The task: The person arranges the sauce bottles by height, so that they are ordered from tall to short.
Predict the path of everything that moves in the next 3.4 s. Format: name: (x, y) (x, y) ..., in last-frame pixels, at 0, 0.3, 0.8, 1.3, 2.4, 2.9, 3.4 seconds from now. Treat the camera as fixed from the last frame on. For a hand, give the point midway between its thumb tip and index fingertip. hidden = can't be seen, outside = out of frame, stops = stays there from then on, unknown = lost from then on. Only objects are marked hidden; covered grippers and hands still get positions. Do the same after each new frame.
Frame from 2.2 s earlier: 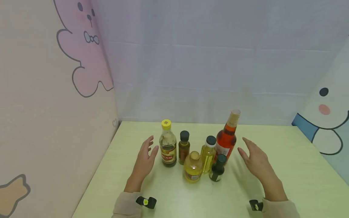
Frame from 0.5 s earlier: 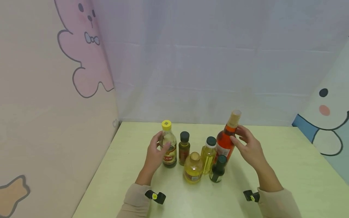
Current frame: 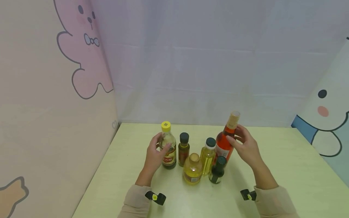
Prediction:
tall red bottle with tan cap: (225, 141) (225, 141) (226, 141) (226, 142) (223, 138) (221, 135) hidden
right hand: (229, 130) (229, 129) (228, 129) (228, 128) (225, 123) (222, 120) unknown

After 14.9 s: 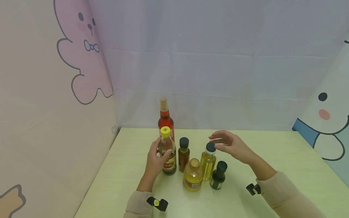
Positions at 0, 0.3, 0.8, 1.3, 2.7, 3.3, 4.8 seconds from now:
clear sauce bottle with yellow cap: (168, 153) (168, 153) (168, 153) (168, 153) (168, 152) (169, 152) (169, 144)
left hand: (166, 143) (166, 143) (166, 143) (165, 143) (166, 142) (167, 142) (169, 133)
right hand: (213, 142) (213, 145) (212, 149) (211, 151) unknown

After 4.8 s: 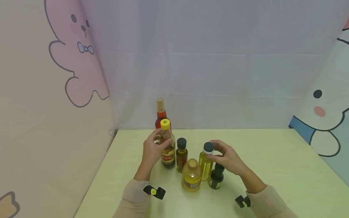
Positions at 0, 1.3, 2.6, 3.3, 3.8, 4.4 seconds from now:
clear sauce bottle with yellow cap: (167, 145) (179, 133) (183, 131) (183, 128) stops
left hand: (167, 134) (179, 124) (184, 121) (184, 116) stops

